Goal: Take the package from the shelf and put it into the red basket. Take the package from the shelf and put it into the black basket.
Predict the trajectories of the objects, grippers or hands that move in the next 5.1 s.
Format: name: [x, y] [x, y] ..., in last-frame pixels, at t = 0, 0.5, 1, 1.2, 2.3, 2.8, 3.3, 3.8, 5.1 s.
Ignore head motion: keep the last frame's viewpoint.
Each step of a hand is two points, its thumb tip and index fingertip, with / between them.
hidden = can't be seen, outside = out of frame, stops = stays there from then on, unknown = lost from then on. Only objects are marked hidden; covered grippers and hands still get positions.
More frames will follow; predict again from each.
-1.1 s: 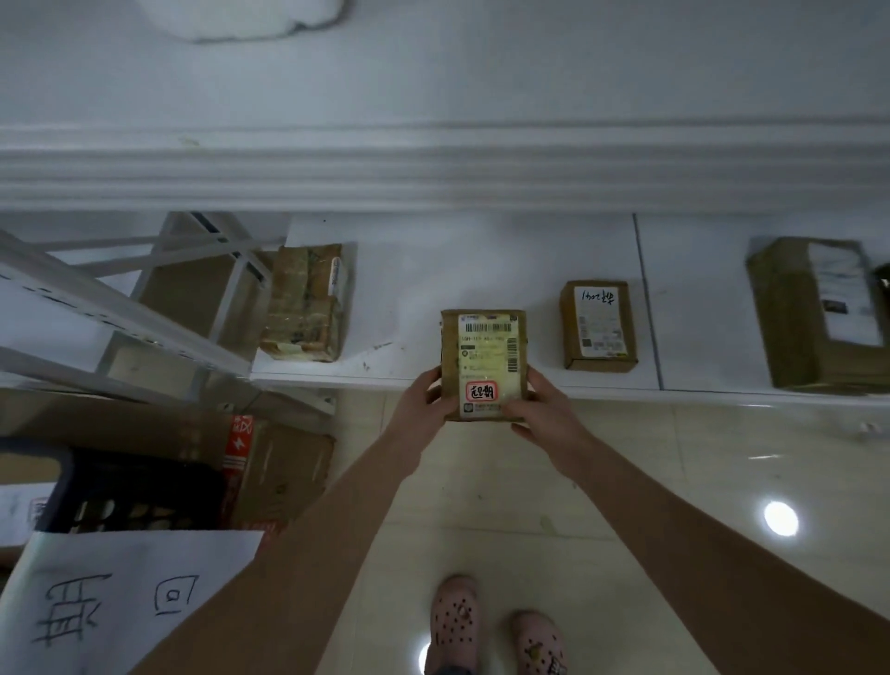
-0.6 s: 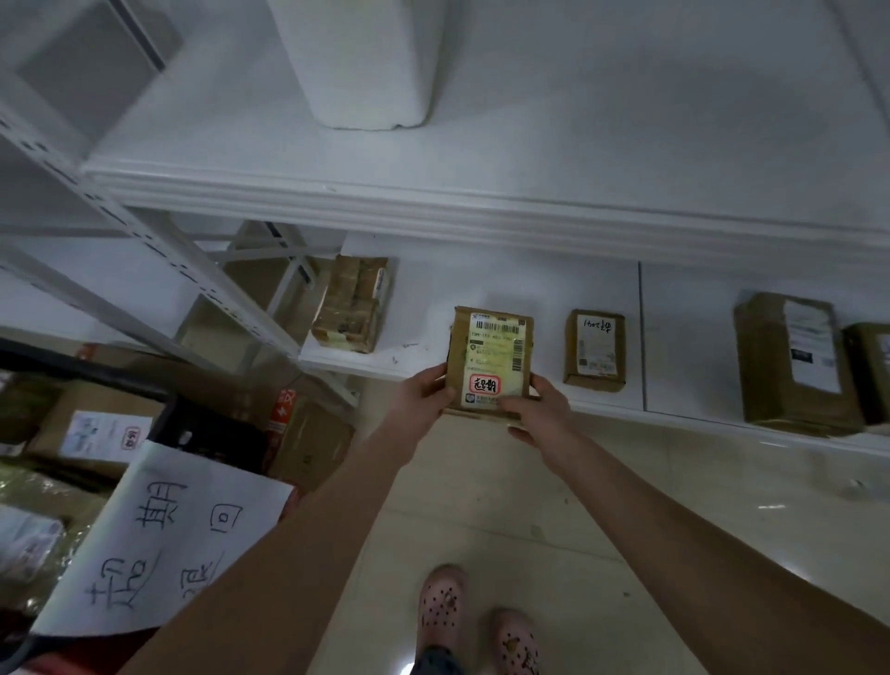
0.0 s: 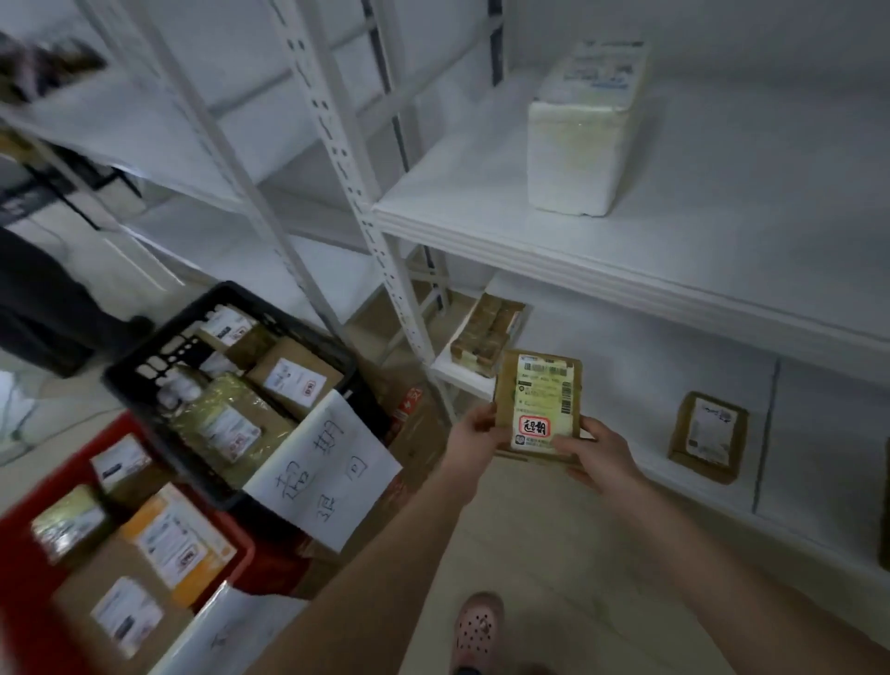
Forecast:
small cardboard box with yellow-green label: [538, 404] [335, 425] [140, 477] [77, 549] [101, 599] stops
taped brown package with white label: [488, 334] [488, 334] [488, 334] [488, 334] [488, 334] [488, 334] [488, 334] [493, 332] [642, 454]
left hand: [512, 436]/[509, 413] [298, 466]/[287, 444] [82, 510]/[76, 501] [22, 580]/[4, 573] [117, 490]/[88, 460] [390, 429]/[376, 385] [480, 401]/[478, 363] [473, 351]/[453, 334] [619, 487]/[630, 464]
right hand: [551, 441]/[561, 417] [345, 458]/[356, 423] [135, 491]/[146, 459] [74, 556]/[83, 511] [158, 475]/[155, 436] [424, 437]/[438, 395] [515, 419]/[532, 391] [482, 356]/[506, 355] [707, 524]/[706, 490]

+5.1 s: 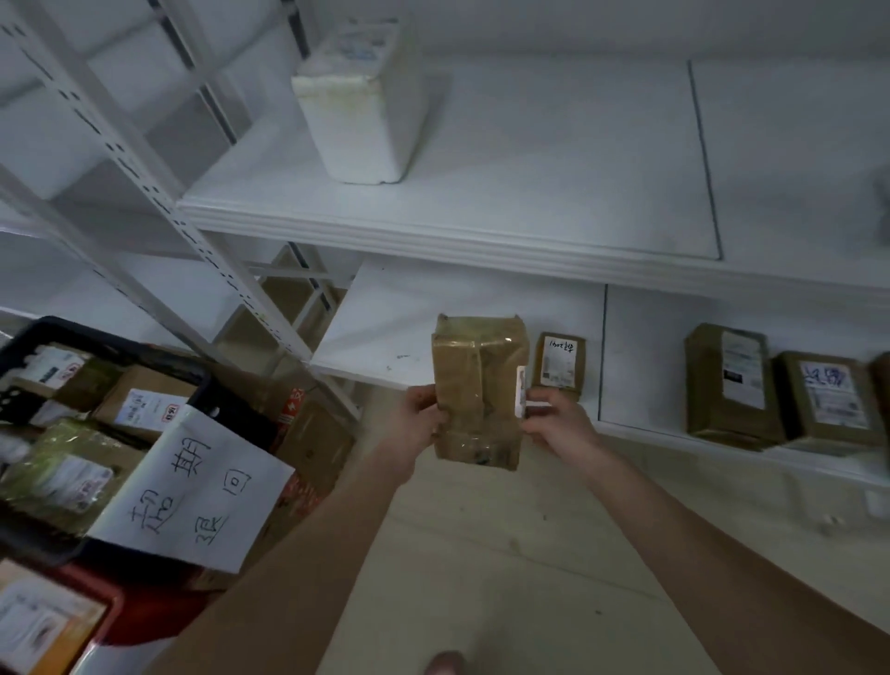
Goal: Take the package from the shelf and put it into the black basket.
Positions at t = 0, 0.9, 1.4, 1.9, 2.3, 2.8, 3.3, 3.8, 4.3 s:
taped brown package with white label: [480, 390] [504, 399] [517, 377] [530, 369] [532, 372] [508, 366] [501, 384] [428, 424] [284, 555]
left hand: [448, 419]/[454, 396] [439, 389]/[444, 381] [452, 381]/[464, 383] [483, 422]/[475, 416] [459, 351]/[425, 329] [483, 417]/[476, 360] [461, 432]/[458, 371] [397, 501]/[375, 426] outside/[192, 613]
right hand: [521, 430]/[520, 403] [555, 407]/[541, 417] [543, 439]/[551, 398] [536, 412]/[568, 395] [588, 409]/[640, 370] [550, 430]/[565, 413] [543, 443]/[548, 376] [478, 475]/[465, 403] [313, 599]/[299, 519]

